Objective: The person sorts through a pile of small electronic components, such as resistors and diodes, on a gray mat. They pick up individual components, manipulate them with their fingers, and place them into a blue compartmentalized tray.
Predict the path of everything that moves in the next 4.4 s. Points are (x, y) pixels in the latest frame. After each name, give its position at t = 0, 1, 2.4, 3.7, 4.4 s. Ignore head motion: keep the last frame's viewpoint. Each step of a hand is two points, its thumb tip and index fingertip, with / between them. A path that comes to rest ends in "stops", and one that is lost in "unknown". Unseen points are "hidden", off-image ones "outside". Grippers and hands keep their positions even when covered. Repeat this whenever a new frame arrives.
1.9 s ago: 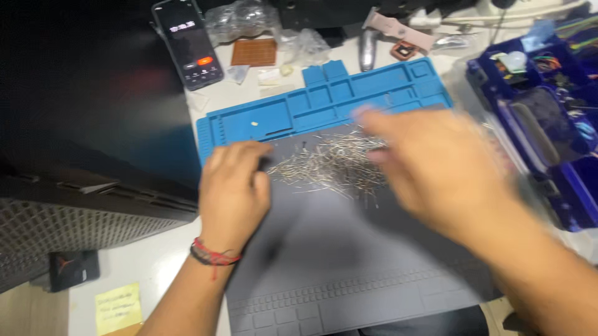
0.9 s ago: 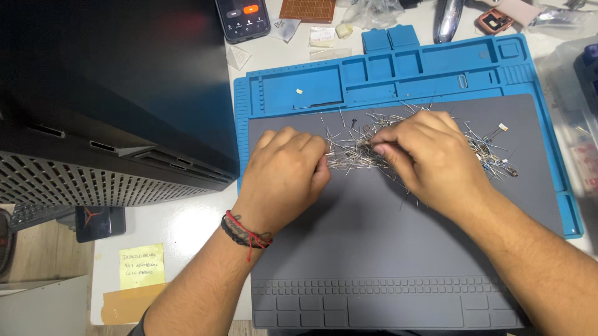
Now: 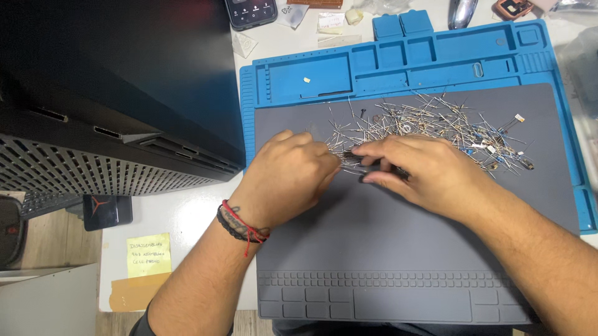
small resistor with wire leads: hidden (368, 174) (376, 169) (380, 172) (382, 170)
left hand: (325, 167)/(319, 179) (339, 184)/(327, 199) (361, 161)/(368, 166) (362, 167)/(377, 172) (362, 166)/(375, 168)
right hand: (368, 182)/(358, 155) (380, 179)/(379, 170) (386, 168)/(388, 166) (388, 177)/(386, 170) (394, 170)/(390, 164)

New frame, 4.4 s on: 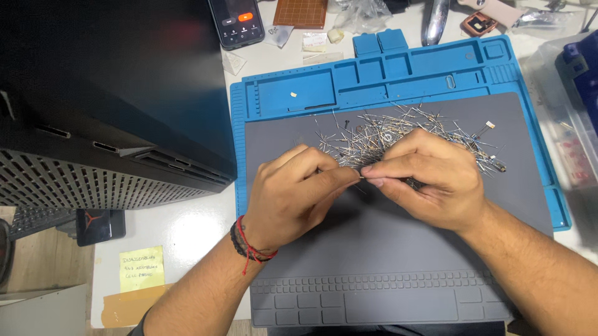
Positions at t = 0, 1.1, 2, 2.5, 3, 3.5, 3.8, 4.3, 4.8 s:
left hand: (343, 172)/(354, 174) (355, 182)/(348, 186) (358, 182)/(356, 181) (359, 179)/(357, 175) (361, 186)/(363, 187) (361, 187)/(366, 185) (360, 185)/(363, 185) (363, 185)/(365, 180) (367, 186)/(366, 185)
right hand: (372, 176)/(368, 170) (370, 171)/(368, 170) (374, 167)/(372, 166) (369, 174)/(374, 164) (372, 181)/(378, 167) (373, 181)/(380, 170) (371, 180)/(378, 169) outside outside

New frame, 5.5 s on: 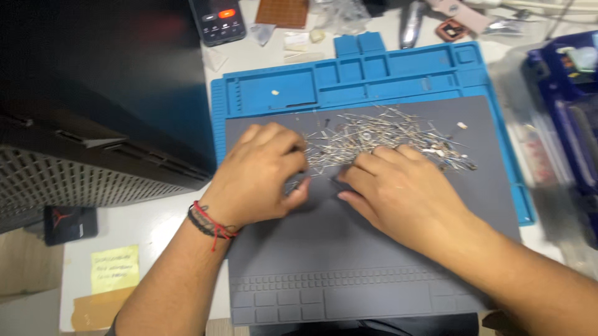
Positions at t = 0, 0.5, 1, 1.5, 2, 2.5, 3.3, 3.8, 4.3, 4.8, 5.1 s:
left hand: (307, 183)/(295, 172) (311, 174)/(294, 185) (322, 167)/(326, 172) (333, 172)/(334, 162) (337, 172)/(326, 169) (331, 169)/(327, 171) (333, 171)/(330, 171) (334, 170)/(330, 169) (328, 167)/(332, 171) (335, 175)/(338, 171) (342, 185)/(336, 179)
right hand: (342, 197)/(345, 179) (336, 173)/(346, 178) (345, 179)/(343, 169) (348, 166)/(348, 162) (346, 169)/(346, 164) (346, 174)/(345, 168) (347, 171)/(344, 159) (349, 168)/(346, 160) (349, 168)/(346, 165) (349, 167)/(348, 161) (347, 179)/(345, 173)

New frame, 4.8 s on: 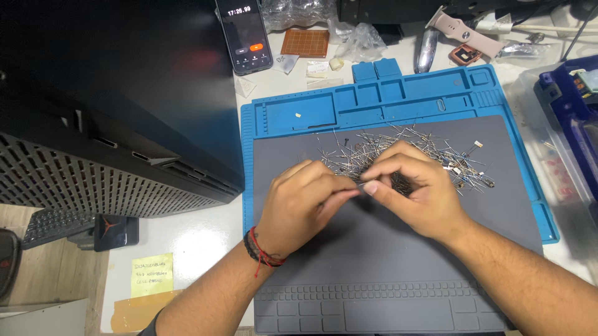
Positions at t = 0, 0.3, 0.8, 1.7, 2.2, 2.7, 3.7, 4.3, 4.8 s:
small resistor with wire leads: hidden hidden hidden hidden hidden hidden (338, 190) (355, 193) (355, 187)
left hand: (352, 190)/(355, 186) (359, 200)/(353, 193) (359, 198)/(357, 191) (351, 187)/(342, 173) (339, 179)/(335, 170) (304, 173)/(308, 174) (329, 190)/(316, 193) (349, 209)/(338, 189) (347, 186)/(347, 187)
right hand: (366, 183)/(365, 177) (363, 194)/(362, 189) (363, 193)/(364, 188) outside unknown

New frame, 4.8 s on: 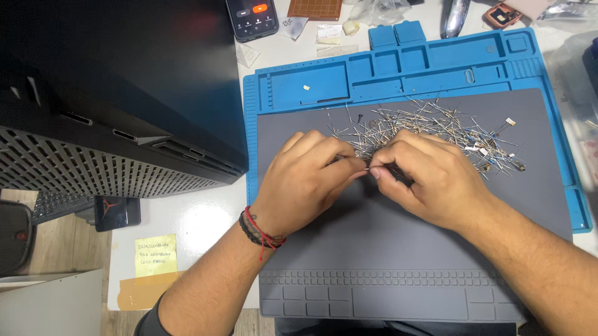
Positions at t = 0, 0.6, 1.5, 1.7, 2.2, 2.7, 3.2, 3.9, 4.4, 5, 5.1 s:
left hand: (360, 168)/(359, 169) (361, 172)/(361, 172) (365, 175)/(363, 176) (364, 173)/(362, 173) (362, 174)/(363, 172) (366, 170)/(362, 152) (360, 166)/(361, 163) (365, 170)/(368, 165) (370, 175)/(367, 175) stops
right hand: (378, 167)/(381, 168) (377, 169)/(374, 166) (377, 168)/(374, 167) (377, 168)/(373, 161) (379, 165)/(376, 164) (383, 159)/(380, 155) (370, 174)/(376, 149) (373, 172)/(379, 160) (377, 172)/(385, 165) stops

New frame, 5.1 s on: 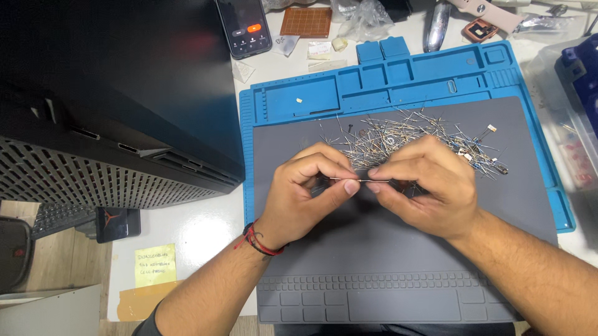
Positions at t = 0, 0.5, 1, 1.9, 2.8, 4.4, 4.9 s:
small resistor with wire leads: (361, 180) (361, 188) (360, 185) (368, 187) (372, 193) hidden hidden
left hand: (356, 184)/(352, 183) (357, 189)/(351, 190) (354, 184)/(352, 185) (359, 196)/(360, 189) (365, 202)/(367, 196) (225, 127)/(264, 94) (261, 132)/(270, 111)
right hand: (370, 180)/(375, 173) (370, 193)/(371, 188) (372, 189)/(371, 185) (385, 181)/(381, 180) (376, 188)/(378, 186) outside unknown

